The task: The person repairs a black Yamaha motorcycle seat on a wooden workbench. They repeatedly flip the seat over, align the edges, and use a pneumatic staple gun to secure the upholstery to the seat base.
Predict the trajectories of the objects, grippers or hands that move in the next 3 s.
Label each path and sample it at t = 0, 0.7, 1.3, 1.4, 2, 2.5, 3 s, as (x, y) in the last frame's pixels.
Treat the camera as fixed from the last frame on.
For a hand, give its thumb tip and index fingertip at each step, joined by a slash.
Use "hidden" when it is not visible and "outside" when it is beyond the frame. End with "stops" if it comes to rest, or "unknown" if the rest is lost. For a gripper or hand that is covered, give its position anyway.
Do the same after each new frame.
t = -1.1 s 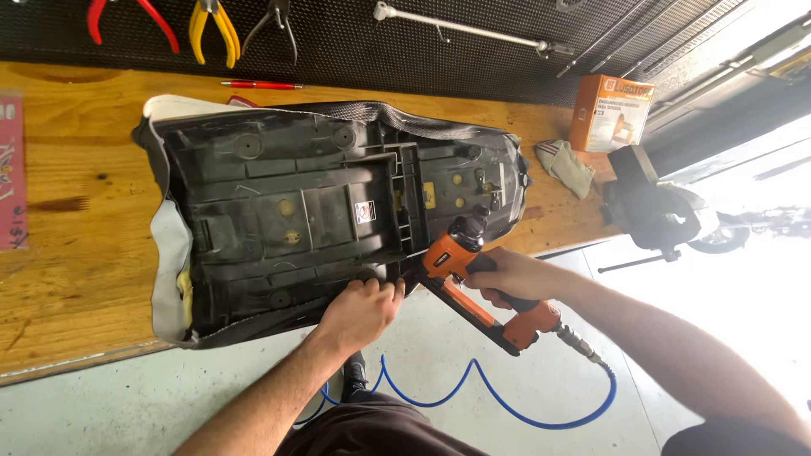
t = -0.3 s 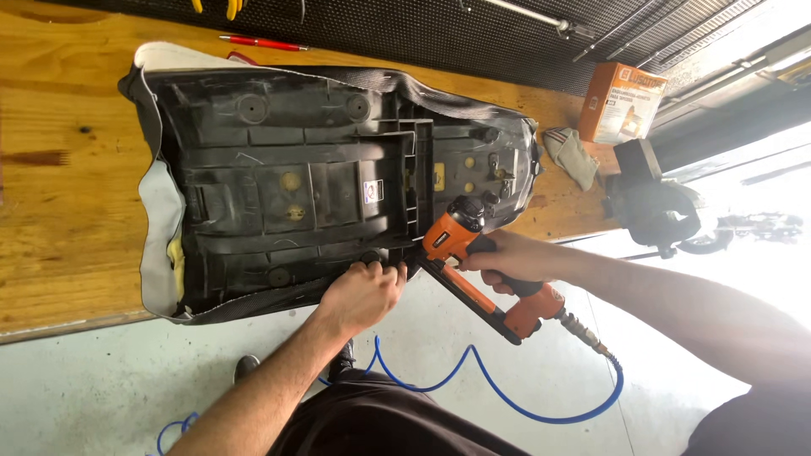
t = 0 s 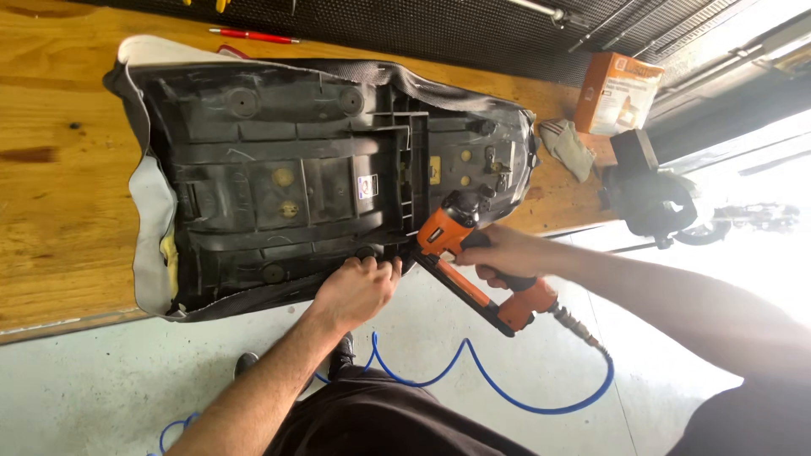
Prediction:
orange pneumatic staple gun: (476, 257) (507, 305) (468, 295) (460, 293) (439, 291) (445, 286) (523, 293)
black motorcycle seat: (327, 187) (321, 183) (311, 172) (310, 174) (311, 185) (308, 182) (311, 173)
left hand: (379, 280)/(393, 268) (379, 276)/(394, 261) (378, 266)/(388, 256) (380, 265)/(392, 256) (376, 275)/(381, 266) (376, 272)/(377, 267) (382, 268)/(389, 251)
right hand: (455, 265)/(474, 272) (479, 295)/(501, 320) (438, 282)/(462, 313) (429, 279)/(451, 307) (413, 276)/(422, 292) (414, 274)/(425, 289) (497, 266)/(507, 283)

